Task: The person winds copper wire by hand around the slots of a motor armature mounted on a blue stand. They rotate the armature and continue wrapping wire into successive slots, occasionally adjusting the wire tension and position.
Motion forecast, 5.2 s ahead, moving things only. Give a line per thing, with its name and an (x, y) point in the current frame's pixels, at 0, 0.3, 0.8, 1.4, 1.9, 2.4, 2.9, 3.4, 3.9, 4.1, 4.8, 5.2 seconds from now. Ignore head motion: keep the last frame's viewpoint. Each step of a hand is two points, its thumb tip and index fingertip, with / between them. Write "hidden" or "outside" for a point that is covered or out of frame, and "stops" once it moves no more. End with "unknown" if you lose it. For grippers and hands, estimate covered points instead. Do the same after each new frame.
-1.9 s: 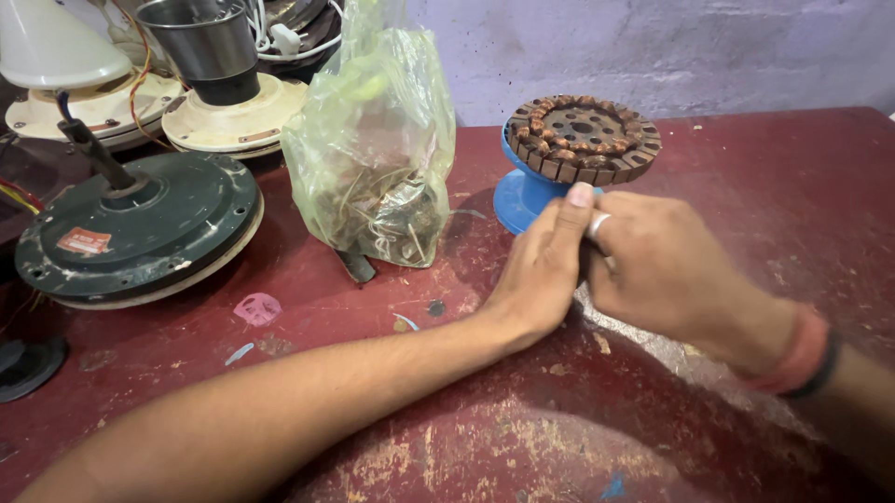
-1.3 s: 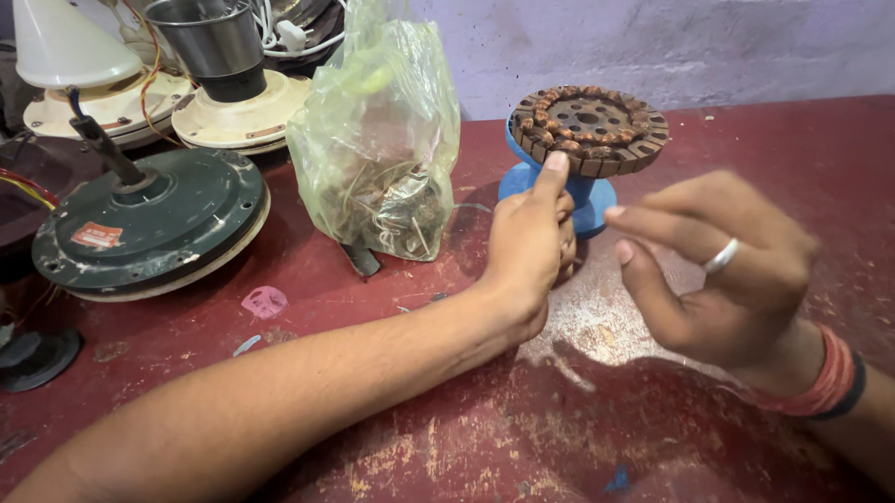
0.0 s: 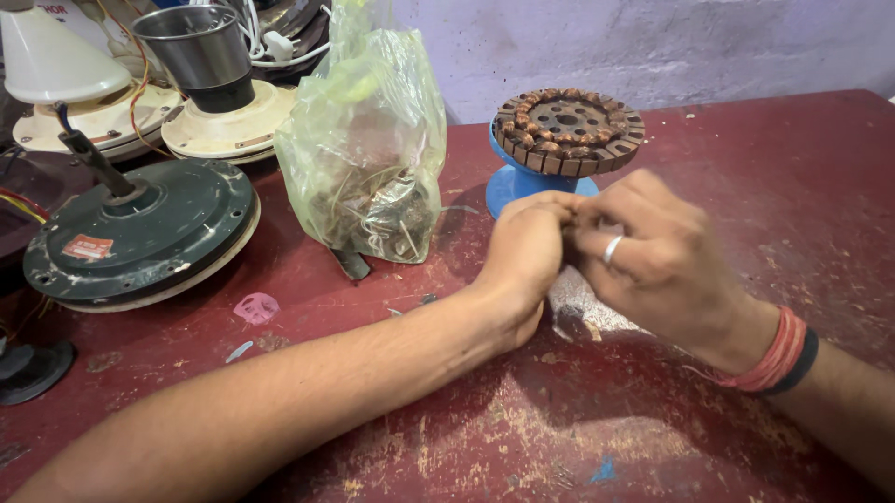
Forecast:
thin copper wire: hidden hidden (587, 243) (558, 228) (549, 217) (535, 223) (531, 232) (541, 228) (536, 227) (534, 226) (528, 224) (572, 218)
left hand: (565, 213)/(596, 210) (573, 163)/(605, 202) (599, 126)/(623, 221) (539, 183)/(583, 226) (533, 182)/(559, 209) (529, 172)/(520, 208) (521, 203)/(528, 187) (535, 224)/(550, 193) (544, 180)/(557, 200) (550, 197)/(571, 203) (529, 217)/(534, 181) (541, 188)/(560, 218)
right hand: (576, 243)/(572, 237) (599, 201)/(594, 179) (602, 208)/(594, 219) (583, 216)/(575, 202) (554, 268)/(551, 243) (544, 254)/(548, 224) (549, 272)/(537, 241) (552, 239)/(554, 230) (553, 275)/(538, 254) (557, 263)/(543, 248) (549, 268)/(542, 261) (602, 204)/(608, 205)

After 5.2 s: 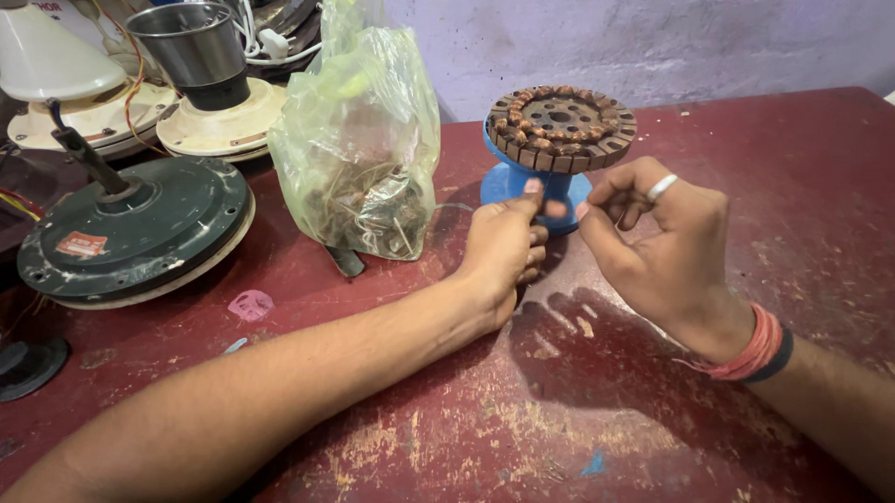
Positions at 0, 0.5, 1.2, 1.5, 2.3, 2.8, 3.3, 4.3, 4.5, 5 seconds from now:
thin copper wire: (562, 214) (555, 197) (588, 209) (566, 220) (589, 200) (564, 228) (584, 199) (593, 211) (576, 222) (580, 197)
left hand: (532, 184)/(551, 214) (524, 164)/(548, 191) (598, 212)/(584, 257) (547, 206)/(556, 240) (598, 218)/(604, 224) (550, 198)/(559, 228) (582, 212)/(591, 214) (593, 232)/(604, 239) (562, 200)/(568, 227) (572, 202)/(581, 212)
right hand: (590, 199)/(596, 200) (575, 198)/(577, 197) (600, 188)/(593, 204) (585, 210)/(582, 221) (601, 181)/(589, 195) (575, 224)/(566, 240) (603, 185)/(586, 213) (606, 188)/(597, 198) (598, 210)/(594, 231) (594, 191)/(581, 227)

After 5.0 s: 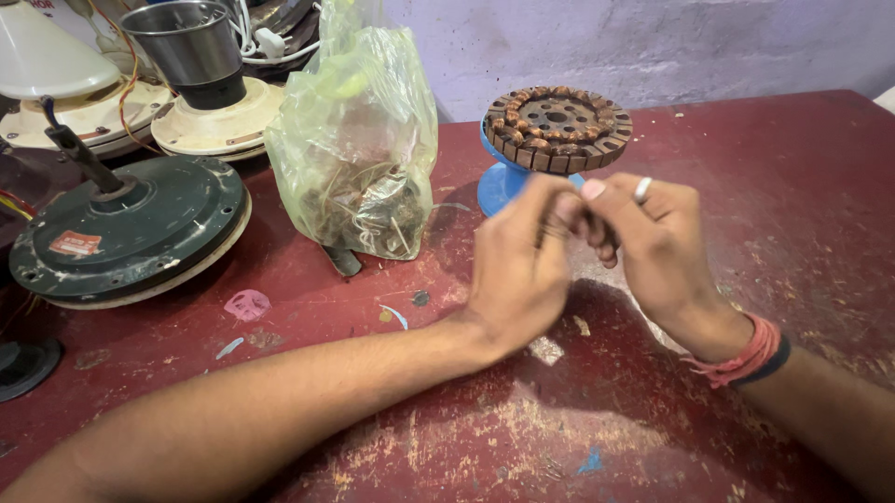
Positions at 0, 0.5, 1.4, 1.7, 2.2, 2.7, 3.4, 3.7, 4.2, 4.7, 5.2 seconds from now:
thin copper wire: (579, 196) (563, 223) (551, 208) (555, 187) (554, 195) (575, 188) (578, 217) (561, 220) (554, 223) (579, 215) (574, 201)
left hand: (571, 200)/(580, 211) (547, 206)/(553, 225) (514, 195)/(534, 212) (524, 176)/(535, 198) (528, 174)/(547, 175) (559, 208)/(564, 190) (570, 250)/(589, 270) (548, 220)/(550, 256) (549, 190)/(555, 205) (562, 215)/(566, 235) (562, 198)/(567, 207)
right hand: (593, 189)/(579, 226) (582, 218)/(572, 235) (577, 198)/(572, 222) (578, 193)/(559, 201) (574, 196)/(555, 215) (603, 179)/(585, 191) (591, 187)/(577, 196) (572, 210)/(567, 224) (562, 228)/(553, 244) (594, 200)/(592, 221) (590, 195)/(579, 226)

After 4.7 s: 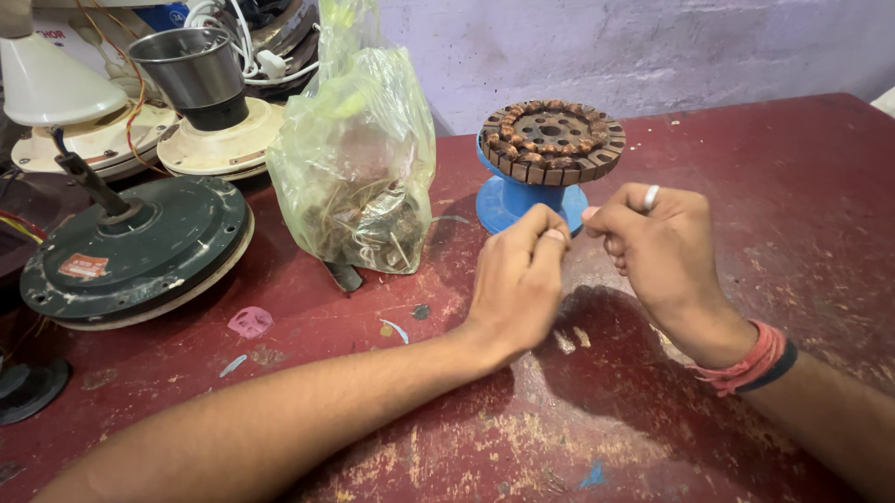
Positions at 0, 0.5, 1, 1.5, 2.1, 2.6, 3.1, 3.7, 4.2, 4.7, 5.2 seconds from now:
thin copper wire: (576, 228) (571, 215) (565, 239) (585, 218) (569, 239) (583, 219) (567, 244) (548, 220) (583, 223) (548, 235) (565, 230)
left hand: (560, 228)/(564, 248) (558, 213)/(564, 221) (548, 204)/(549, 244) (580, 250)/(594, 244) (554, 216)/(567, 225) (599, 241)/(601, 244) (565, 207)/(556, 240) (517, 195)/(521, 207) (575, 234)/(560, 264) (540, 201)/(543, 219) (549, 210)/(546, 242)
right hand: (591, 212)/(590, 233) (587, 208)/(576, 239) (578, 235)/(572, 255) (600, 199)/(589, 216) (565, 243)/(561, 261) (595, 199)/(585, 217) (567, 241)/(563, 261) (576, 205)/(566, 234) (596, 207)/(590, 217) (560, 242)/(558, 261) (582, 226)/(576, 237)

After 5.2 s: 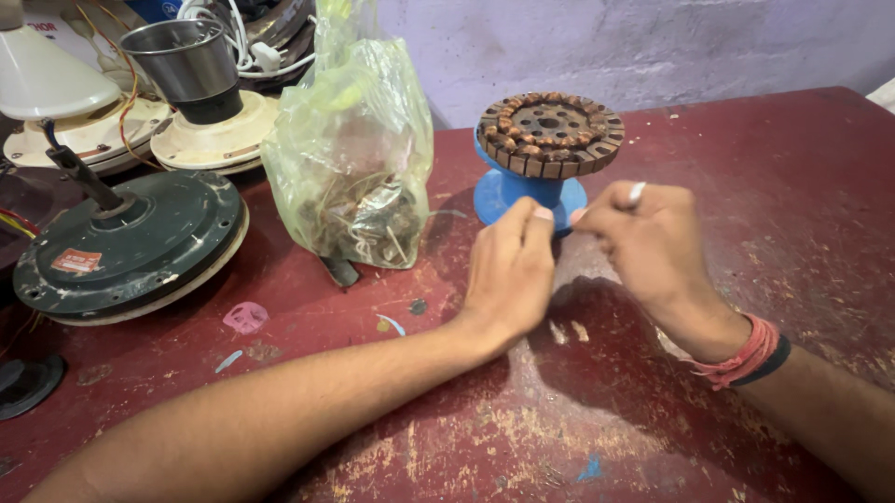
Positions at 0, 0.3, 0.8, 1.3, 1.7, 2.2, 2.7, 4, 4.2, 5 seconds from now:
thin copper wire: (564, 224) (563, 241) (585, 213) (582, 219) (562, 242) (585, 217) (551, 220) (586, 219) (573, 219) (586, 214)
left hand: (547, 203)/(544, 235) (558, 201)/(556, 229) (582, 220)/(581, 235) (593, 240)/(584, 252) (558, 203)/(556, 227) (579, 221)/(565, 245) (535, 185)/(536, 204) (575, 238)/(579, 246) (562, 212)/(555, 245) (579, 224)/(584, 224)
right hand: (580, 219)/(574, 231) (558, 247)/(551, 266) (601, 190)/(590, 214) (592, 196)/(585, 209) (562, 251)/(553, 264) (599, 192)/(589, 212) (566, 228)/(561, 252) (591, 186)/(582, 207) (582, 213)/(578, 232) (592, 187)/(585, 208)

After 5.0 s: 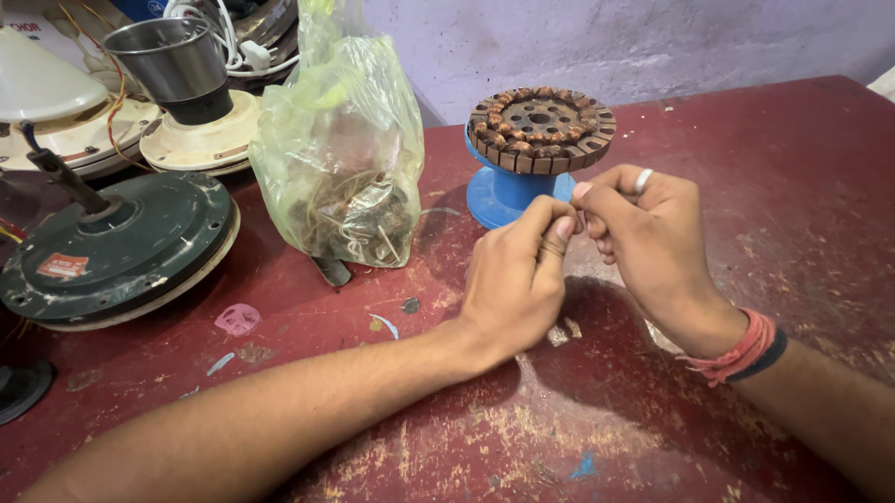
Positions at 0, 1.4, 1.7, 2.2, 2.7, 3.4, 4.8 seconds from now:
thin copper wire: (578, 211) (535, 248) (571, 203) (565, 222) (537, 238) (569, 203) (549, 212)
left hand: (570, 221)/(575, 222) (524, 180)/(523, 211) (564, 218)/(572, 227) (556, 195)/(555, 244) (526, 190)/(528, 219) (580, 229)/(589, 224) (529, 194)/(536, 211)
right hand: (583, 183)/(577, 205) (546, 256)/(545, 274) (587, 186)/(572, 217) (577, 211)/(578, 231) (546, 251)/(540, 264) (582, 183)/(566, 208) (579, 205)/(560, 232)

